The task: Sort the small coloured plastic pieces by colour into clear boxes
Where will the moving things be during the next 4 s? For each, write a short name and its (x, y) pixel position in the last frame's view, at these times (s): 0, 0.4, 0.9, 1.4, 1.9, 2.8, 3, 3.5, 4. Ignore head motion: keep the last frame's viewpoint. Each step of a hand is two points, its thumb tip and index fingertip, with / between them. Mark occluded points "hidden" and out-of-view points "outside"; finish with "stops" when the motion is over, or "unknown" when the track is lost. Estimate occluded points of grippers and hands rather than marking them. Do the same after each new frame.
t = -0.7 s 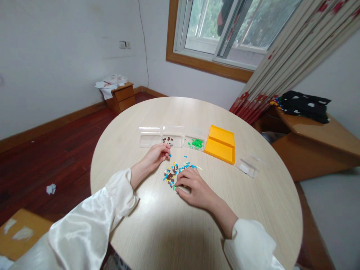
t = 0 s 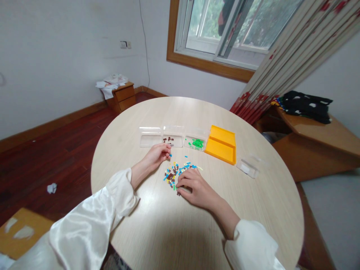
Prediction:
small green plastic piece: (175, 187) (175, 188) (176, 188) (175, 188) (175, 183) (203, 141) hidden hidden hidden
left hand: (169, 152)/(170, 149) (169, 152)/(170, 148) (169, 152)/(170, 148) (169, 152)/(170, 149) (169, 153)/(170, 149) (169, 151)/(169, 148) (169, 151)/(170, 148) (166, 150)/(171, 149) (170, 158)/(173, 158)
right hand: (178, 188)/(177, 191) (175, 189)/(174, 190) (179, 188)/(176, 191) (177, 188)/(175, 191) (178, 180)/(175, 183) (205, 143)/(201, 138) (206, 145)/(202, 137) (198, 152)/(193, 153) (190, 155)/(185, 157)

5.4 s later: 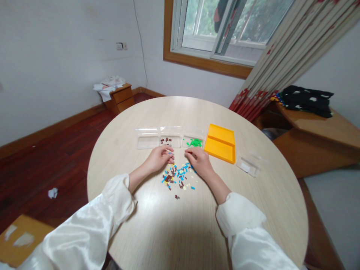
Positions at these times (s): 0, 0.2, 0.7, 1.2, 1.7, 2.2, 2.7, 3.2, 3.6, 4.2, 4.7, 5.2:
small blue plastic piece: (170, 154) (171, 153) (172, 155) (162, 144) (150, 141) stops
small blue plastic piece: (186, 153) (181, 153) (175, 155) (163, 144) (152, 140) (152, 141) (153, 142) (153, 142) (153, 142) (153, 142) (153, 142) hidden
small blue plastic piece: hidden hidden hidden hidden hidden hidden hidden (181, 170) (181, 168) (183, 160) (180, 163) (152, 137)
left hand: (174, 156)/(173, 153) (175, 157)/(175, 153) (175, 158)/(177, 157) (162, 145)/(166, 146) (149, 142)/(152, 141) (153, 141)/(156, 141) (178, 169)/(178, 170) (177, 170)/(180, 171) (177, 170)/(180, 172) (179, 163)/(181, 162) (181, 164)/(181, 165) (152, 139)/(154, 139)
right hand: (186, 153)/(184, 154) (183, 155)/(179, 155) (178, 157)/(176, 159) (179, 164)/(175, 167) (181, 166)/(176, 169) (185, 169)/(183, 171) (185, 170)/(183, 172) (184, 169)/(183, 171) (183, 168)/(182, 170) (186, 162)/(183, 163) (184, 164)/(179, 165) (190, 164)/(187, 165)

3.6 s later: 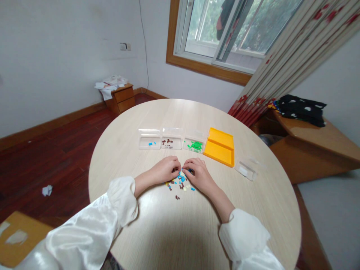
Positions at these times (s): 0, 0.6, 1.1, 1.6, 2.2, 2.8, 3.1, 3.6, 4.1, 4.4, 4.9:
small blue plastic piece: (182, 170) (184, 162) (182, 165) (154, 137) hidden hidden hidden hidden hidden hidden hidden
small blue plastic piece: hidden hidden hidden (188, 165) (193, 160) (199, 165) (197, 166) (195, 163) (188, 168) (186, 168) (182, 166)
left hand: (178, 171)/(180, 174) (180, 164)/(182, 163) (182, 165)/(182, 166) (155, 139)/(156, 140) (161, 145)/(163, 146) (172, 157)/(173, 160) (174, 159)/(175, 162) (182, 161)/(181, 162) (189, 168)/(188, 168) (188, 167)/(187, 168) (180, 156)/(177, 157)
right hand: (183, 170)/(182, 171) (187, 164)/(184, 164) (185, 166)/(181, 166) (190, 166)/(188, 167) (194, 161)/(192, 163) (201, 166)/(198, 167) (196, 166)/(195, 169) (196, 165)/(193, 166) (188, 169)/(182, 165) (188, 172)/(181, 162) (200, 171)/(200, 174)

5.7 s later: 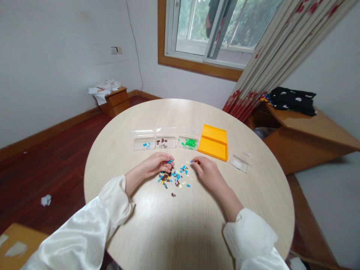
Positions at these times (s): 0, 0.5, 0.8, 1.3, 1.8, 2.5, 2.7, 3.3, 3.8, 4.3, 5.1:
small blue plastic piece: (170, 161) (169, 159) (169, 158) (142, 139) hidden hidden hidden hidden hidden hidden hidden
small blue plastic piece: (192, 161) (174, 166) (169, 158) (143, 142) (143, 143) hidden hidden hidden hidden hidden hidden
small blue plastic piece: hidden hidden hidden hidden (185, 166) (184, 166) (185, 166) (185, 165) (181, 170) (182, 169) (172, 167)
left hand: (173, 161)/(173, 161) (178, 164)/(175, 170) (172, 157)/(168, 159) (143, 137)/(144, 138) (141, 140)/(144, 140) (152, 145)/(155, 146) (162, 151)/(164, 153) (166, 168)/(166, 170) (165, 169)/(168, 172) (167, 166)/(171, 165) (172, 167)/(177, 167)
right hand: (193, 163)/(191, 164) (178, 168)/(172, 167) (186, 163)/(182, 161) (185, 169)/(182, 169) (186, 168)/(184, 168) (186, 169)/(182, 168) (186, 168)/(183, 168) (189, 165)/(184, 167) (182, 169)/(179, 171) (183, 169)/(181, 172) (178, 168)/(169, 163)

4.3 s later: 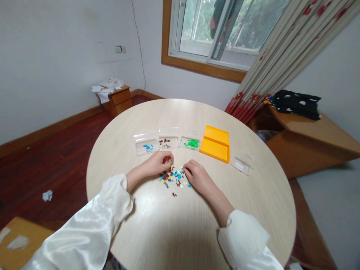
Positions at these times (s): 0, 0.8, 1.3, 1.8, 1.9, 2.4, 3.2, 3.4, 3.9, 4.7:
small blue plastic piece: (183, 169) (174, 167) (163, 149) (152, 146) (151, 147) hidden hidden hidden hidden hidden
left hand: (169, 165)/(173, 165) (174, 167)/(178, 167) (164, 149)/(167, 148) (148, 145)/(154, 146) (148, 146)/(154, 147) (150, 146)/(154, 147) (161, 159)/(165, 161) (161, 159)/(165, 162) (163, 162)/(167, 165) (171, 172)/(173, 175)
right hand: (184, 169)/(183, 172) (180, 168)/(171, 163) (191, 168)/(183, 168) (184, 174)/(180, 175) (183, 173)/(180, 174) (185, 172)/(183, 174) (182, 170)/(180, 172) (183, 171)/(180, 172) (180, 176)/(178, 179) (183, 174)/(179, 177)

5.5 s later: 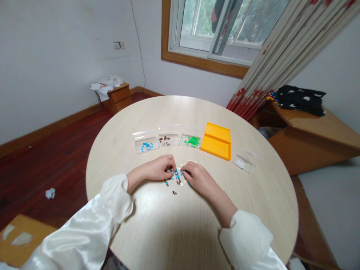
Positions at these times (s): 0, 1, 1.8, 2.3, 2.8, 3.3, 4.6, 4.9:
small blue plastic piece: (182, 172) (182, 172) (183, 171) (182, 171) (182, 165) (177, 169) hidden (174, 161)
left hand: (171, 174)/(174, 174) (169, 170)/(172, 173) (169, 173)/(172, 176) (171, 173)/(171, 177) (178, 162)/(176, 163) (179, 171)/(180, 172) (176, 157)/(167, 163) (177, 160)/(177, 167)
right hand: (184, 172)/(180, 174) (184, 172)/(181, 174) (184, 171)/(181, 175) (183, 171)/(180, 174) (185, 165)/(181, 168) (179, 169)/(173, 165) (186, 168)/(183, 170) (183, 165)/(180, 167)

